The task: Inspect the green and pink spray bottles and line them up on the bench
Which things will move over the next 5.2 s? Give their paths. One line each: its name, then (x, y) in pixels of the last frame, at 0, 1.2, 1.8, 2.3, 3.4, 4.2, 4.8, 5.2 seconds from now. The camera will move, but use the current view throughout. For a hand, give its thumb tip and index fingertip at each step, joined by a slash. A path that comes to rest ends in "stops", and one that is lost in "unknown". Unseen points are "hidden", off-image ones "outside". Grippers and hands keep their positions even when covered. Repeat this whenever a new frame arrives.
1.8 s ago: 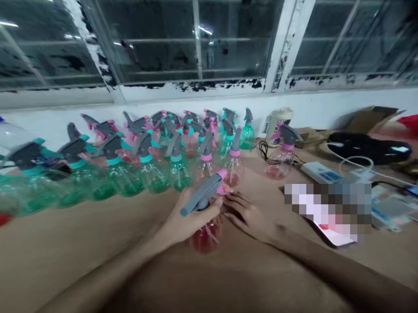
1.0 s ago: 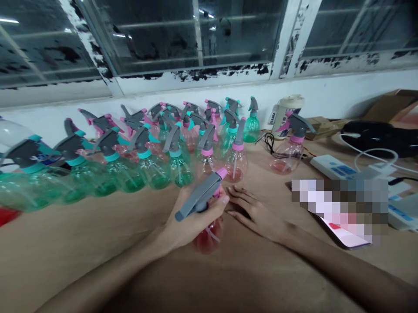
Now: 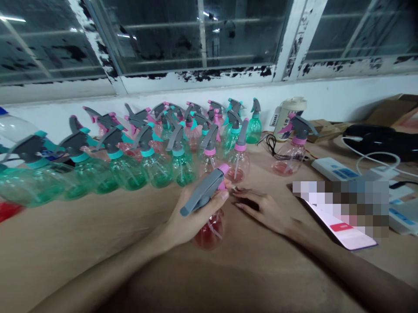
pink spray bottle with grey trigger: (209, 214) (207, 211) (208, 209) (209, 207) (207, 210) (206, 213) (211, 209) (273, 168)
left hand: (224, 192)/(226, 191) (223, 193)/(219, 200) (225, 192)/(219, 197) (225, 191)/(223, 188) (220, 194)/(214, 204) (231, 195)/(223, 199) (219, 196)/(222, 179) (294, 141)/(288, 128)

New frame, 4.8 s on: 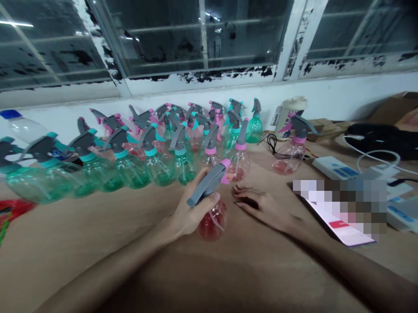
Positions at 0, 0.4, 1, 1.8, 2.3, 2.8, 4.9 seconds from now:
pink spray bottle with grey trigger: (211, 205) (264, 165) (279, 151) (270, 149) (265, 156) stops
pink spray bottle with grey trigger: (291, 149) (291, 149) (291, 149) (291, 149) (291, 149) hidden (197, 211)
left hand: (218, 193)/(222, 177) (288, 140)/(283, 128) (298, 129)/(290, 125) (284, 157)/(267, 134) (262, 202)/(259, 188) (255, 212)/(253, 196) (213, 196)/(213, 183)
right hand: (241, 205)/(233, 199) (245, 206)/(239, 194) (272, 176)/(281, 158) (266, 165)/(270, 156) (302, 149)/(305, 150) unknown

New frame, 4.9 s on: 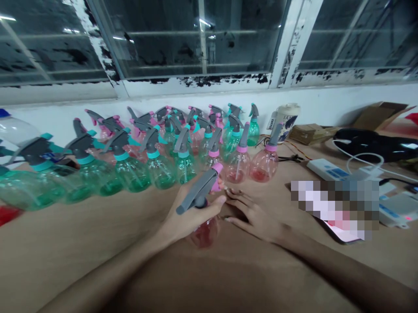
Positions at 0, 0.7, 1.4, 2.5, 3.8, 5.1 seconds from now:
left hand: (222, 197)/(220, 185) (211, 199)/(210, 197) (211, 199)/(215, 191) (215, 193)/(213, 190) (215, 197)/(216, 188) (215, 197)/(210, 199)
right hand: (230, 222)/(224, 200) (236, 216)/(229, 201) (238, 215)/(230, 201) (238, 217)/(230, 202) stops

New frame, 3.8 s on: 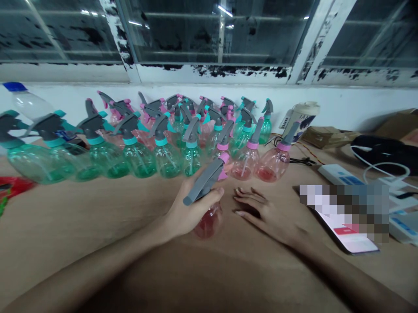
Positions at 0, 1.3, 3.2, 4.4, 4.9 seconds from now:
pink spray bottle with grey trigger: (206, 204) (207, 204) (320, 195) hidden hidden
green spray bottle with grey trigger: (26, 156) (26, 156) (26, 156) (26, 156) (33, 167)
left hand: (220, 189)/(222, 180) (220, 189)/(215, 191) (217, 239)/(212, 199) (8, 181)/(9, 179) (26, 153)/(22, 150)
right hand: (240, 214)/(233, 199) (240, 216)/(233, 200) (295, 201)/(304, 179) unknown

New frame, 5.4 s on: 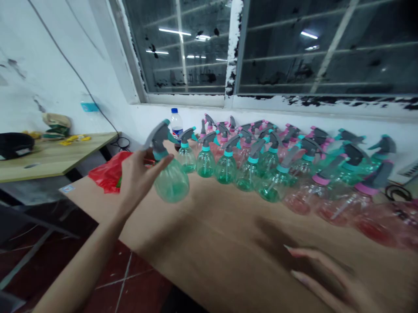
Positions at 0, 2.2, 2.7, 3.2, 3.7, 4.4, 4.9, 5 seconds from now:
green spray bottle with grey trigger: (168, 170) hidden (287, 213) (289, 214) (290, 213) (292, 213) (287, 213) (288, 213)
right hand: (302, 275)/(292, 254) (293, 245)/(284, 218) stops

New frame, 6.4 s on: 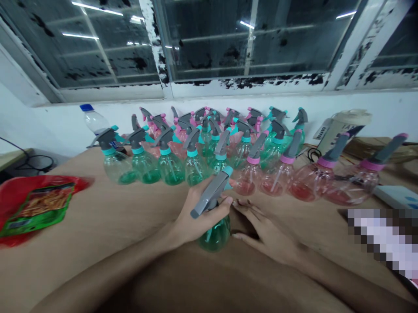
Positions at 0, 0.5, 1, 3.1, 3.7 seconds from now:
green spray bottle with grey trigger: (213, 217) (211, 220) (213, 220) (95, 165) (87, 162)
left hand: (230, 199)/(233, 185) (233, 198)/(230, 197) (235, 208)/(235, 181) (85, 158)/(74, 153) (122, 160)/(115, 163)
right hand: (239, 235)/(233, 203) (239, 234)/(233, 204) (238, 235)/(233, 208) (243, 239)/(238, 214) (240, 239)/(236, 215)

